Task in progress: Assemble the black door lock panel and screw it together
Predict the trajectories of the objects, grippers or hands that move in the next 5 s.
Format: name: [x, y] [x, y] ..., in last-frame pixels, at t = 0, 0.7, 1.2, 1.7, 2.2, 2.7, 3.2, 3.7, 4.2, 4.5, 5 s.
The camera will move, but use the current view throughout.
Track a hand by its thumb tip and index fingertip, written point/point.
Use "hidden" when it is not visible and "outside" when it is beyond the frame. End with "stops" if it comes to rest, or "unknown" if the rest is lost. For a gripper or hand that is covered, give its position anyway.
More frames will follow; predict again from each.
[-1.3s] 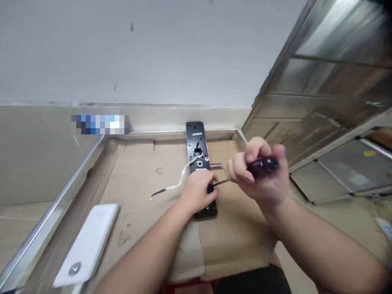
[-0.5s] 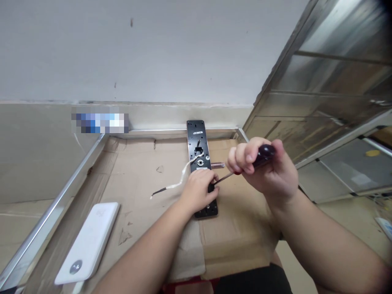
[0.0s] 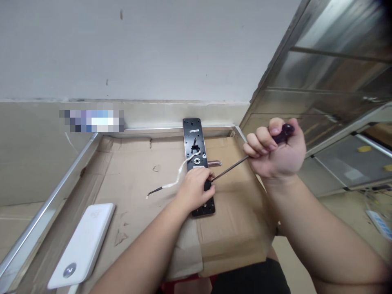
black door lock panel: [198, 163] [198, 163] [198, 163] [198, 163] [198, 166] [199, 173] [203, 186] [203, 186] [207, 192] [209, 194] [209, 195]
purple-handled screwdriver: [252, 154] [252, 148] [234, 164] [236, 165] [235, 165] [237, 166] [237, 167] [236, 168] [238, 169] [238, 169] [239, 166]
left hand: [213, 186]/[214, 181] [211, 180]/[214, 179] [139, 168]/[139, 166] [173, 164]/[171, 158] [199, 157]/[194, 152] [202, 157]/[192, 150] [203, 165]/[193, 160] [200, 163]/[191, 156] [204, 166]/[194, 158] [205, 166]/[198, 159] [209, 167]/[186, 148]
right hand: [295, 112]/[280, 137] [295, 112]/[280, 125] [235, 128]/[234, 136] [234, 128]/[232, 136] [231, 130]/[230, 138] [229, 132]/[228, 138] [227, 133]/[228, 138] [225, 136]/[226, 141] [226, 136]/[226, 142] [225, 136]/[226, 142] [231, 130]/[231, 137]

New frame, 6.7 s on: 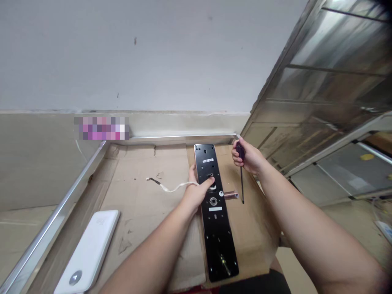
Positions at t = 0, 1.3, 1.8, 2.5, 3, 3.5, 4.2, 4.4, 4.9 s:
left hand: [215, 177]/[199, 163] [216, 177]/[208, 170] [216, 178]/[208, 170] [216, 177]/[206, 169] [215, 177]/[206, 169] [216, 176]/[206, 168] [217, 179]/[214, 175] stops

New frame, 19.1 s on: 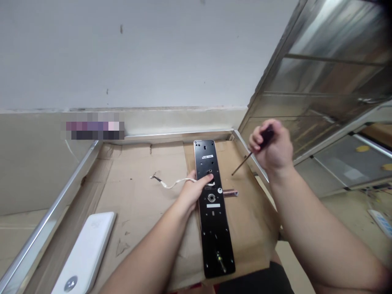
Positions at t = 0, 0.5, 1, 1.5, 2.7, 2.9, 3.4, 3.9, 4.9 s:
purple-handled screwdriver: [252, 152] [214, 109] [216, 109] [215, 110] [210, 107] stops
left hand: [214, 175]/[207, 170] [214, 175]/[205, 163] stops
right hand: [275, 119]/[267, 132] [260, 39]/[221, 82] [259, 37]/[229, 83] [260, 36]/[228, 83] [217, 53]/[221, 73] [211, 61]/[215, 75] [223, 57]/[225, 66] unknown

